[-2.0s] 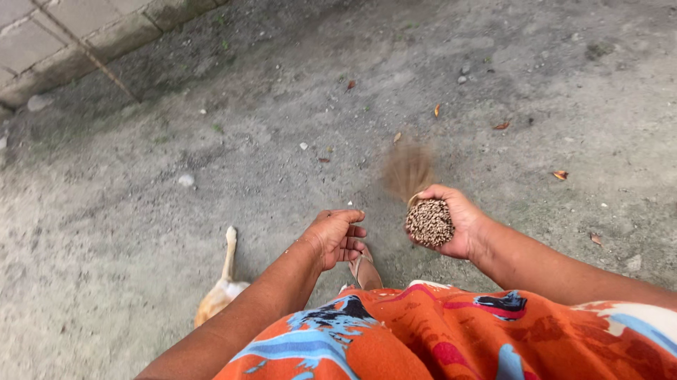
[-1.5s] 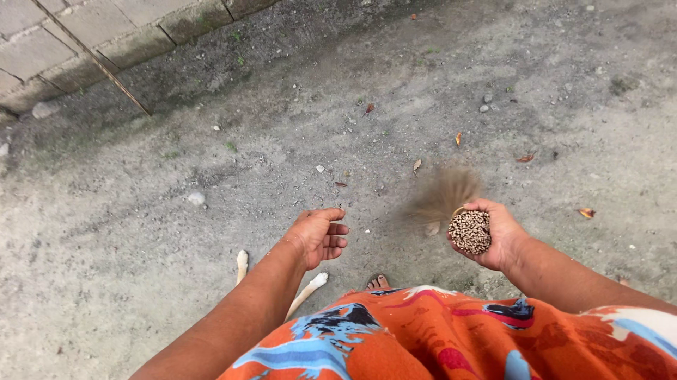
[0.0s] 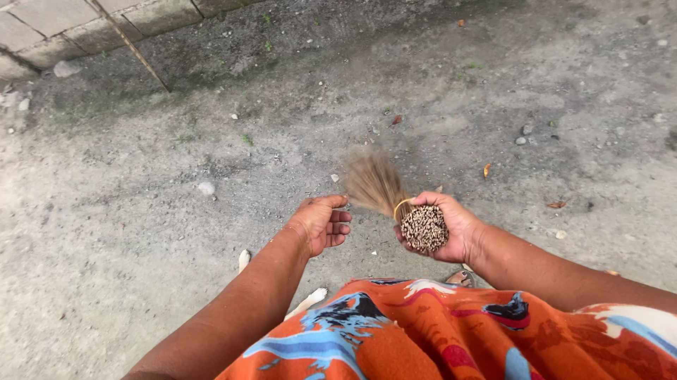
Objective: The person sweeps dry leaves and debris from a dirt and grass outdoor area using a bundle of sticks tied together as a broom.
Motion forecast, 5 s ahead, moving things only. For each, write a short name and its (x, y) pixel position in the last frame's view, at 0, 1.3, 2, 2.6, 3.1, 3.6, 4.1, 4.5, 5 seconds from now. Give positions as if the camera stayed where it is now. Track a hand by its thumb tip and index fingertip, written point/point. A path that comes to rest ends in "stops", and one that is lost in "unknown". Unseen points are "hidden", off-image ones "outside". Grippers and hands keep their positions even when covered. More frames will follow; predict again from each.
stick broom: (402, 208) (328, 195) (421, 160) (524, 119) (407, 56) (481, 18) (438, 89) (548, 103) outside
left hand: (345, 199)/(346, 203) (344, 186)/(350, 193) (421, 159)/(423, 167) (508, 106)/(518, 123) (417, 51)/(420, 61) (471, 6)/(476, 23) (453, 85)/(452, 94) (542, 89)/(542, 102) outside
right hand: (413, 200)/(402, 211) (496, 195)/(488, 207) (558, 170)/(547, 180) (618, 153)/(599, 162) (590, 99)/(574, 111) (556, 55)/(541, 74) (555, 135)/(542, 141) (579, 137)/(566, 140) (606, 57)/(590, 70)

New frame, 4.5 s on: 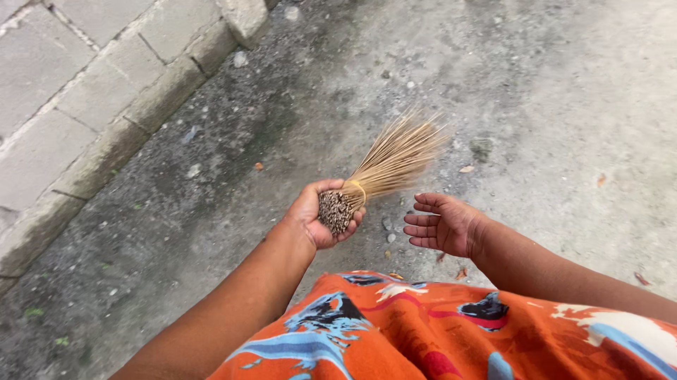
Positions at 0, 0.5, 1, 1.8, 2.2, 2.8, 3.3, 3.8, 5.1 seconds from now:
stick broom: (359, 190) (207, 129) (252, 49) (292, 28) (262, 51) (272, 139) (309, 66) (337, 41) (319, 193)
left hand: (339, 182)/(353, 193) (216, 121)/(221, 127) (245, 46)/(248, 54) (288, 20)/(289, 40) (265, 37)/(259, 61) (297, 117)/(280, 135) (313, 56)/(303, 75) (355, 22)/(345, 34) (349, 178)/(324, 186)
right hand: (419, 197)/(413, 206) (367, 123)/(368, 139) (297, 48)/(304, 73) (314, 66)/(321, 100) (301, 106)/(317, 150) (232, 245)/(253, 274) (257, 162)/(270, 193) (281, 136)/(292, 170) (276, 298)/(300, 327)

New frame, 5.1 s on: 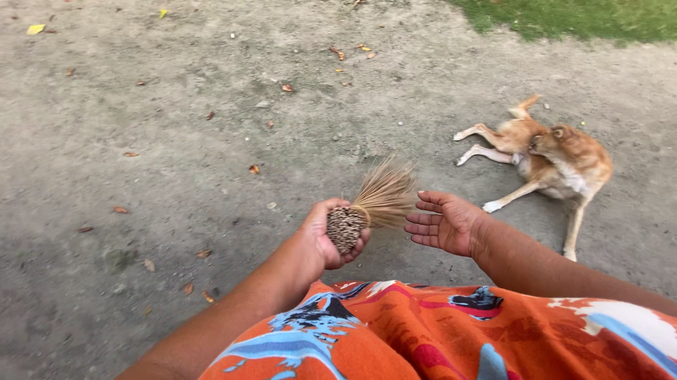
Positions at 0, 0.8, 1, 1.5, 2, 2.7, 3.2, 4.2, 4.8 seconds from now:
stick broom: (362, 213) (379, 165) (360, 164) (327, 88) (250, 57) (326, 21) outside outside outside
left hand: (347, 201)/(357, 212) (363, 158)/(376, 168) (344, 153)/(355, 160) (321, 82)/(329, 91) (238, 50)/(248, 54) (320, 15)/(324, 21) outside outside outside
right hand: (421, 194)/(415, 203) (448, 162)/(439, 175) (462, 155)/(452, 169) (422, 78)/(417, 98) (344, 10)/(351, 43) outside/(361, 24) outside outside outside

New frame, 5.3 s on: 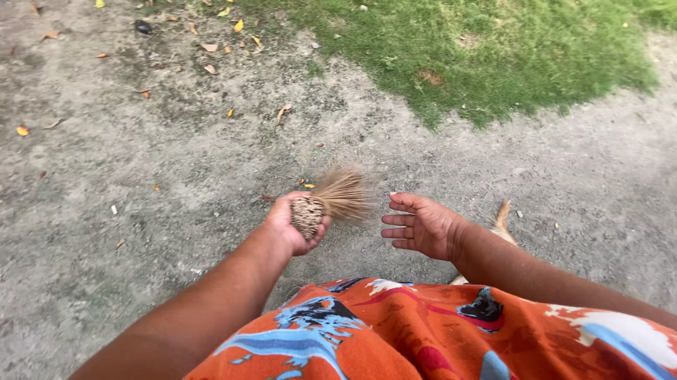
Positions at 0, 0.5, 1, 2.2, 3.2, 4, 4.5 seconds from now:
stick broom: (323, 206) (275, 165) (335, 140) (340, 73) (294, 19) outside outside
left hand: (311, 192)/(322, 203) (281, 162)/(289, 170) (320, 130)/(329, 136) (339, 70)/(347, 78) (283, 14)/(292, 20) outside outside
right hand: (393, 194)/(385, 206) (388, 142)/(379, 156) (424, 99)/(416, 115) (426, 64)/(415, 83) outside/(338, 20) outside/(310, 4) outside

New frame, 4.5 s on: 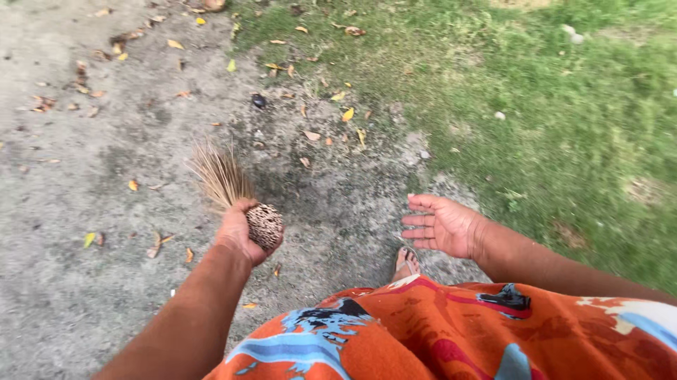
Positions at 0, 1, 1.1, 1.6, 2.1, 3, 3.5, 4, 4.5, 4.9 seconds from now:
stick broom: (246, 206) (336, 112) (368, 107) (326, 97) (342, 62) (339, 41) (281, 38) (379, 3) (317, 6) outside
yellow-orange leaf: (348, 114) (348, 114) (348, 114) (348, 114) (348, 114) (348, 114) (348, 114) (328, 97) (302, 74) (288, 56)
left hand: (255, 198)/(264, 204) (341, 109)/(346, 117) (365, 103)/(372, 111) (312, 88)/(320, 92) (336, 58)/(344, 64) (332, 36)/(336, 42) (289, 31)/(297, 39) outside/(379, 3) (323, 2)/(328, 9) outside
right hand: (413, 197)/(405, 206) (453, 114)/(441, 130) (446, 107)/(433, 125) (429, 71)/(422, 91) (403, 47)/(398, 67) (374, 25)/(371, 48) outside/(382, 19) outside/(409, 10) outside/(427, 7) outside

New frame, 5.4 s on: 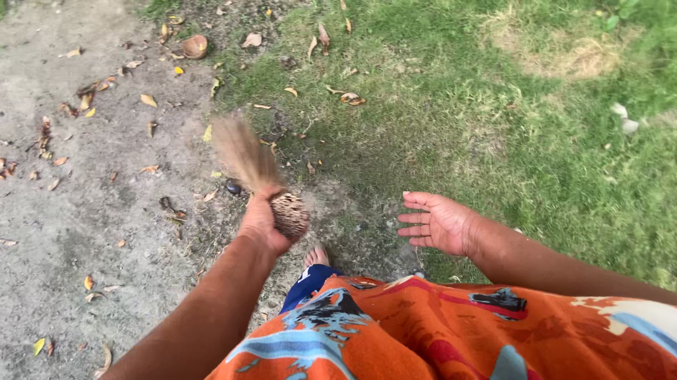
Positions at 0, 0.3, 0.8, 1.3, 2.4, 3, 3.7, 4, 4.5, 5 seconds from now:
stick broom: (271, 190) (335, 170) (189, 124) (251, 107) (160, 85) (348, 20) outside (314, 13) outside outside
left hand: (278, 187)/(287, 192) (320, 161)/(328, 166) (201, 118)/(212, 123) (238, 98)/(250, 102) (167, 75)/(177, 83) (341, 12)/(348, 17) outside (301, 4)/(312, 10) outside outside
right hand: (407, 194)/(401, 202) (385, 148)/(386, 161) (321, 101)/(331, 121) (303, 73)/(320, 95) (306, 52)/(313, 77) outside/(376, 18) outside/(377, 7) outside/(382, 4) outside outside

